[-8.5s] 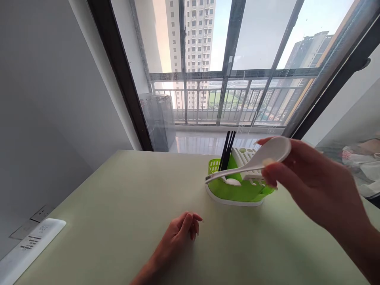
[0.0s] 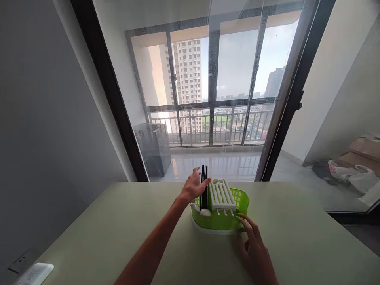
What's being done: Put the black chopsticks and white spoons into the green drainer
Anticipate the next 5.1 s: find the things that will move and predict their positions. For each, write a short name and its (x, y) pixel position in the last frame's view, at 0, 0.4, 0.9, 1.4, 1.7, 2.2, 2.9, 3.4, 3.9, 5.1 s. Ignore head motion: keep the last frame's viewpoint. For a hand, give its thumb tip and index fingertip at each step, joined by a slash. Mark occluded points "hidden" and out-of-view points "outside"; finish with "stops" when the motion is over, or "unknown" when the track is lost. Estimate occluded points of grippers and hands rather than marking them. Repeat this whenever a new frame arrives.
black chopsticks: (204, 188) (204, 188) (182, 168) (146, 209) (118, 245) (111, 251) (117, 243) stops
white spoon: (191, 196) (191, 196) (191, 196) (191, 196) (191, 196) (191, 196) (191, 196) (191, 196) (191, 196) (202, 198)
left hand: (211, 179)/(203, 170) (209, 173)/(209, 178) (170, 154)/(173, 156) (143, 182)/(145, 183) (136, 208)/(135, 214) (135, 225)/(126, 224) (133, 229)/(126, 218) (174, 190)/(176, 182) (202, 197)/(202, 184) (211, 215)/(210, 210)

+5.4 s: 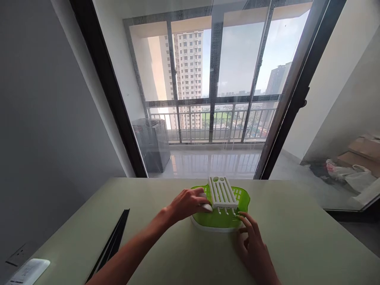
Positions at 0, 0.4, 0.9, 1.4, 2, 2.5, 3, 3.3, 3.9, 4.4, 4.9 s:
white spoon: (202, 196) (197, 196) (165, 175) (147, 227) (137, 240) (136, 245) (138, 249) (140, 251) (149, 247) (165, 239) (158, 241)
pair of white spoons: (205, 206) (200, 199) (165, 178) (146, 232) (133, 251) (126, 255) (125, 254) (125, 253) (116, 259) stops
left hand: (211, 211)/(210, 207) (202, 201)/(203, 197) (158, 166)/(160, 175) (153, 209)/(147, 218) (151, 219)/(139, 228) (151, 226)/(139, 231) (148, 230)/(141, 231) (152, 228)/(142, 228) (150, 227)/(144, 223) (162, 224)/(160, 216) (169, 247)/(187, 243)

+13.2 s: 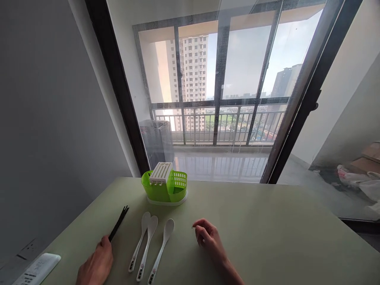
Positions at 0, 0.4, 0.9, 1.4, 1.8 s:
black chopsticks: (113, 233) (130, 229) (196, 251) (199, 247) (205, 254)
left hand: (108, 247)/(110, 246) (132, 234)/(134, 239) (200, 258)/(200, 270) (201, 254)/(204, 248) (201, 273)/(202, 245)
right hand: (196, 225)/(194, 230) (195, 225)/(193, 229) (210, 216)/(198, 213) (196, 224)/(195, 220) (202, 223)/(195, 222)

